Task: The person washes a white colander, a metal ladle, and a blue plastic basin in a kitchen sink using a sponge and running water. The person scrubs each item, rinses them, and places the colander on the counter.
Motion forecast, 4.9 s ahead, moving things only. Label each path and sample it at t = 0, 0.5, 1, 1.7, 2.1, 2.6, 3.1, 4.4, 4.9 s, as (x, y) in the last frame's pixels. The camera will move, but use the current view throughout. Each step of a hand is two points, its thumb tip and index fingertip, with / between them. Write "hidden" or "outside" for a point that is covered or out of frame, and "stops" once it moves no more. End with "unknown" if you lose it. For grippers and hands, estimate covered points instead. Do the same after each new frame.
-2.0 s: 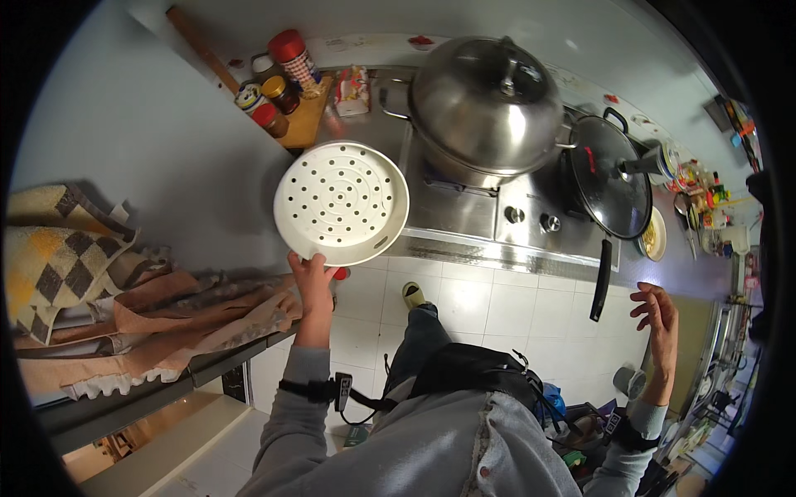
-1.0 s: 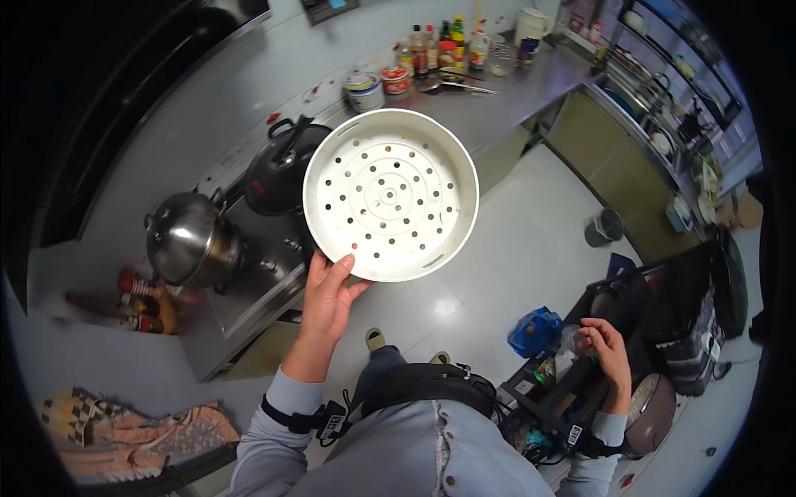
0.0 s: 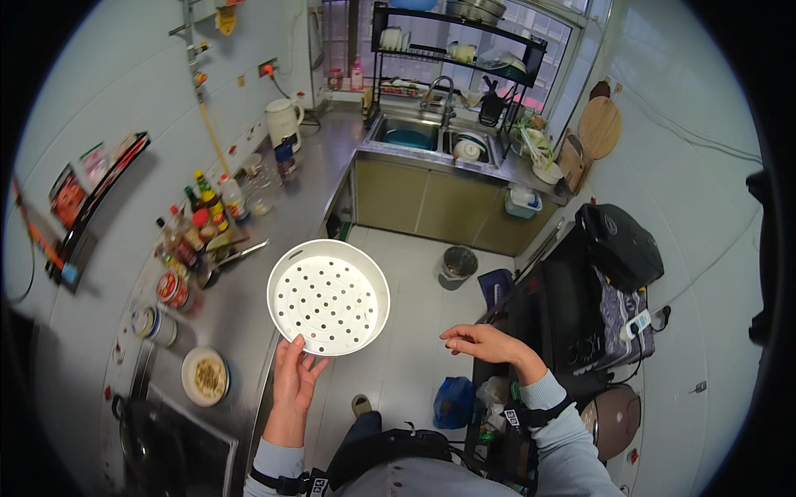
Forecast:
white perforated colander: (328, 298) (386, 181) (387, 132) (403, 128) (410, 128) (413, 127) (411, 130) (415, 132) (417, 129)
tan dish sponge: hidden hidden hidden (429, 102) (429, 102) (429, 102) (429, 102) (417, 142) (406, 135)
left hand: (299, 337)/(300, 330) (365, 198)/(361, 201) (373, 136)/(371, 145) (393, 132)/(385, 136) (399, 133)/(393, 137) (403, 132)/(396, 135) (403, 134)/(395, 140) (409, 134)/(401, 140) (409, 133)/(401, 137)
right hand: (451, 344)/(443, 338) (506, 249)/(501, 253) (465, 140)/(461, 147) (469, 122)/(469, 128) (464, 118)/(465, 122) (462, 116)/(463, 120) (459, 121)/(457, 124) (416, 134)/(420, 132) (406, 128)/(406, 126)

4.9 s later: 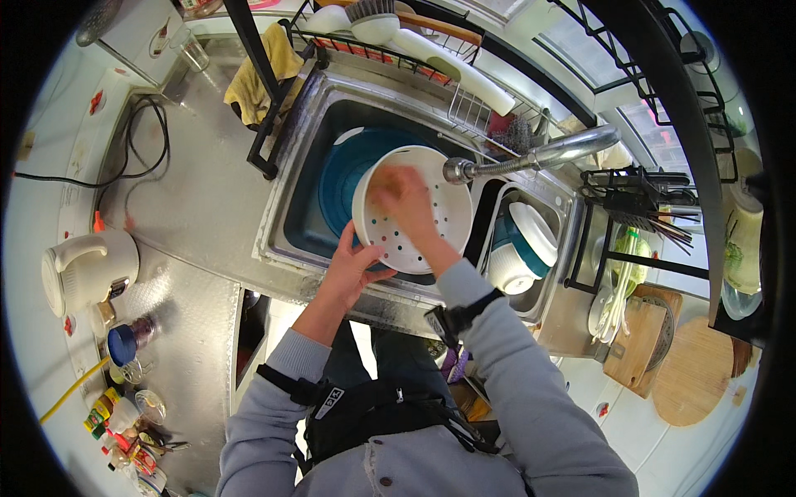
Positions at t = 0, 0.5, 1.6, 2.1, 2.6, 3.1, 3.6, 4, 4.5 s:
white perforated colander: (413, 210) (406, 203) (387, 188) (392, 189) (409, 184) (398, 183) (397, 221) (389, 215) (389, 197)
tan dish sponge: (382, 190) (372, 186) (347, 207) (352, 205) (459, 232) (461, 221) (388, 187) (405, 198) (415, 230)
left hand: (379, 249)/(363, 218) (376, 246)/(356, 211) (355, 230)/(338, 196) (360, 235)/(339, 197) (390, 223)/(406, 187) (386, 223)/(383, 184) (364, 247)/(344, 221) (356, 252)/(333, 217) (368, 238)/(341, 190)
right hand: (380, 193)/(384, 176) (372, 183)/(382, 162) (354, 227)/(353, 212) (357, 224)/(353, 209) (468, 239)/(471, 225) (468, 227)/(473, 209) (390, 196)/(395, 178) (410, 204)/(410, 195) (422, 237)/(417, 228)

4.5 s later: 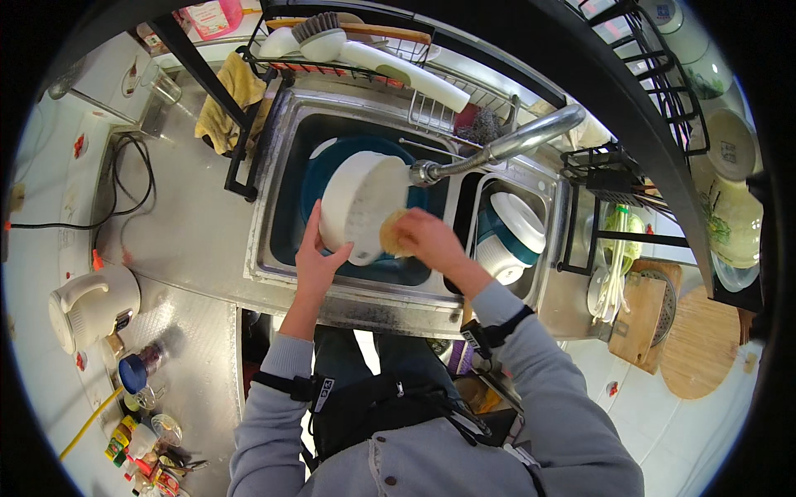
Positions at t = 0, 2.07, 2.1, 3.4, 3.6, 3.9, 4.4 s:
white perforated colander: (366, 205) (362, 204) (360, 203) (356, 236) (336, 232) (307, 222) (294, 226)
tan dish sponge: (396, 234) (443, 111) stops
off-white dishcloth: hidden hidden hidden (345, 242) (312, 245) (270, 240) (345, 182)
left hand: (350, 247)/(318, 204) (345, 247)/(316, 220) (345, 249)/(314, 218) (306, 287)/(301, 252) (286, 292)/(277, 252) (272, 291)/(263, 252) (268, 287)/(246, 245)
right hand: (403, 240)/(398, 231) (592, 140)/(570, 129) (599, 141)/(577, 130) (301, 292)/(297, 282) (277, 264)/(271, 250) (278, 278)/(272, 266) (348, 203)/(336, 189)

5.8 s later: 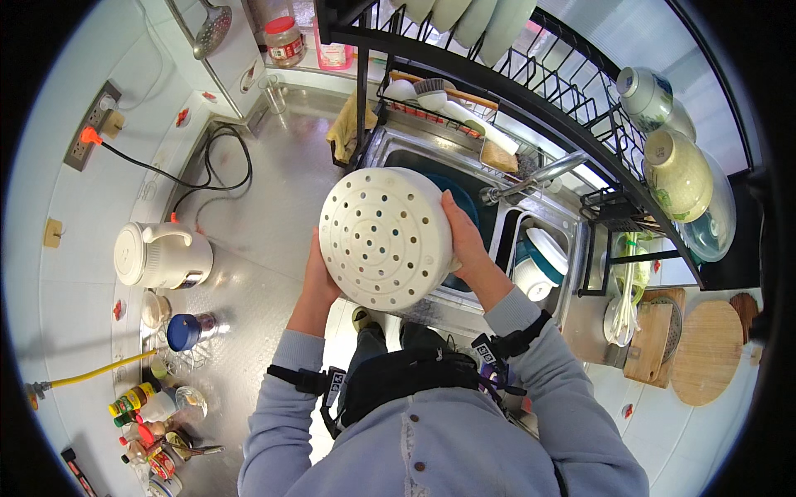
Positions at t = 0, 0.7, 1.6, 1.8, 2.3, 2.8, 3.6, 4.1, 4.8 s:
white perforated colander: (386, 239) (384, 223) (260, 252) (263, 243) (280, 219) (277, 226) stops
off-white dishcloth: (376, 241) (358, 244) (346, 271) (375, 286) (445, 301) (363, 262) (459, 253) (422, 255) (434, 237)
left hand: (321, 227)/(347, 221) (324, 218)/(353, 209) (218, 261)/(229, 249) (282, 265)/(278, 255) (301, 262)/(299, 246) (350, 257)/(356, 247) (444, 287)/(444, 275) (425, 323)/(424, 318) (400, 304)/(402, 302)
right hand: (448, 194)/(422, 203) (372, 283)/(357, 269) (356, 283)/(341, 268) (393, 307)/(373, 293) (461, 308)/(457, 295) (371, 279)/(357, 275) (457, 279)/(441, 282) (444, 293)/(440, 296) (450, 234)/(444, 229)

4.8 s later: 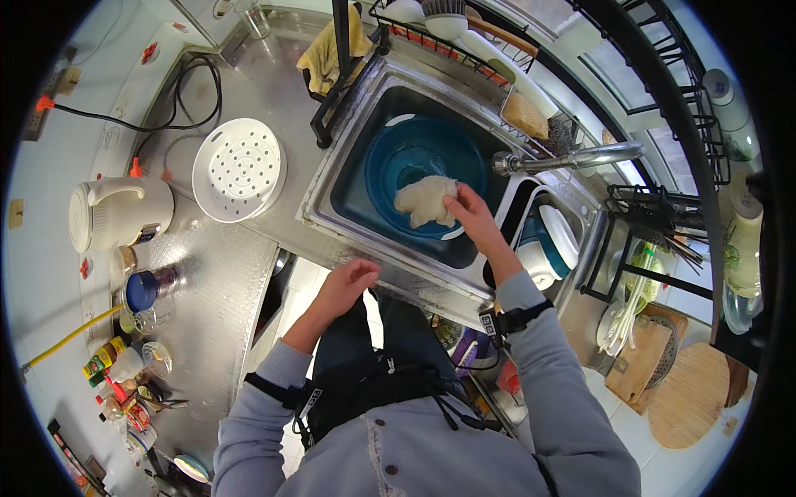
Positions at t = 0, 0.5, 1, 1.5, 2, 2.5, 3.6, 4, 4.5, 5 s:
off-white dishcloth: (427, 200) (456, 224) (444, 203) (431, 193) (415, 181) (433, 195) (416, 204) (433, 215) (440, 188) hidden
left hand: (375, 275)/(378, 271) (416, 187)/(429, 202) (443, 200)/(447, 178) (413, 181)/(391, 155) (405, 171)/(394, 169) (416, 172)/(425, 182) (408, 192)/(408, 203) (435, 183)/(448, 197) (470, 206)/(453, 208) (444, 188)/(441, 186)
right hand: (447, 199)/(441, 191) (482, 229)/(471, 218) (454, 208)/(460, 187) (461, 183)/(469, 177) (436, 180)/(447, 169) (437, 167)/(444, 173) (416, 213)/(418, 201) (441, 209)/(434, 192) (459, 200)/(437, 165) (444, 196)/(446, 182)

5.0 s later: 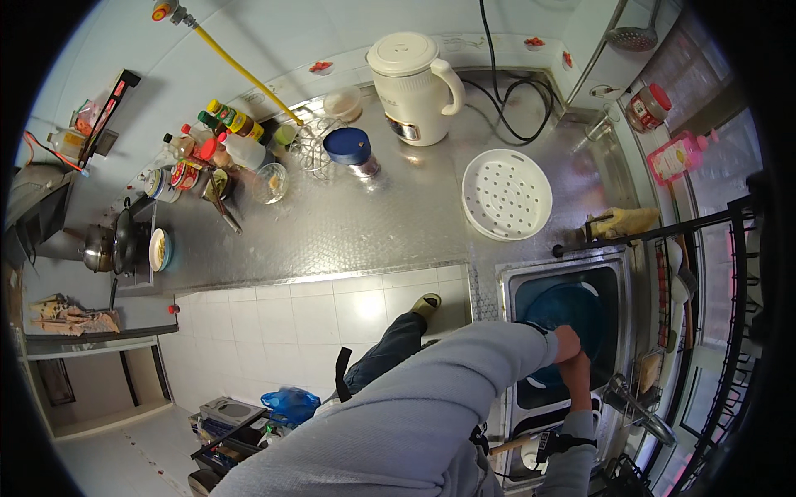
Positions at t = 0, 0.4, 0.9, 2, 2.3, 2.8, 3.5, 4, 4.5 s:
off-white dishcloth: hidden hidden hidden (463, 265) (406, 232) (352, 239) (341, 244) stops
metal spatula: (223, 209) (223, 209) (223, 209) (223, 209) (223, 209) (219, 207) (197, 248) (352, 275) (505, 372)
left hand: (566, 352)/(565, 350) (578, 366)/(573, 366) (568, 386)/(563, 379) (341, 321)/(345, 311) (264, 289)/(268, 286) (248, 214)/(236, 215) (255, 275)/(249, 269) (347, 337)/(350, 316) (389, 359)/(396, 350)
right hand: (558, 356)/(566, 350) (580, 362)/(600, 334) (576, 382)/(589, 371) (488, 255)/(490, 251) (418, 252)/(425, 239) (344, 261)/(347, 236) (275, 297)/(271, 269) (393, 346)/(385, 370) (494, 396)/(460, 410)

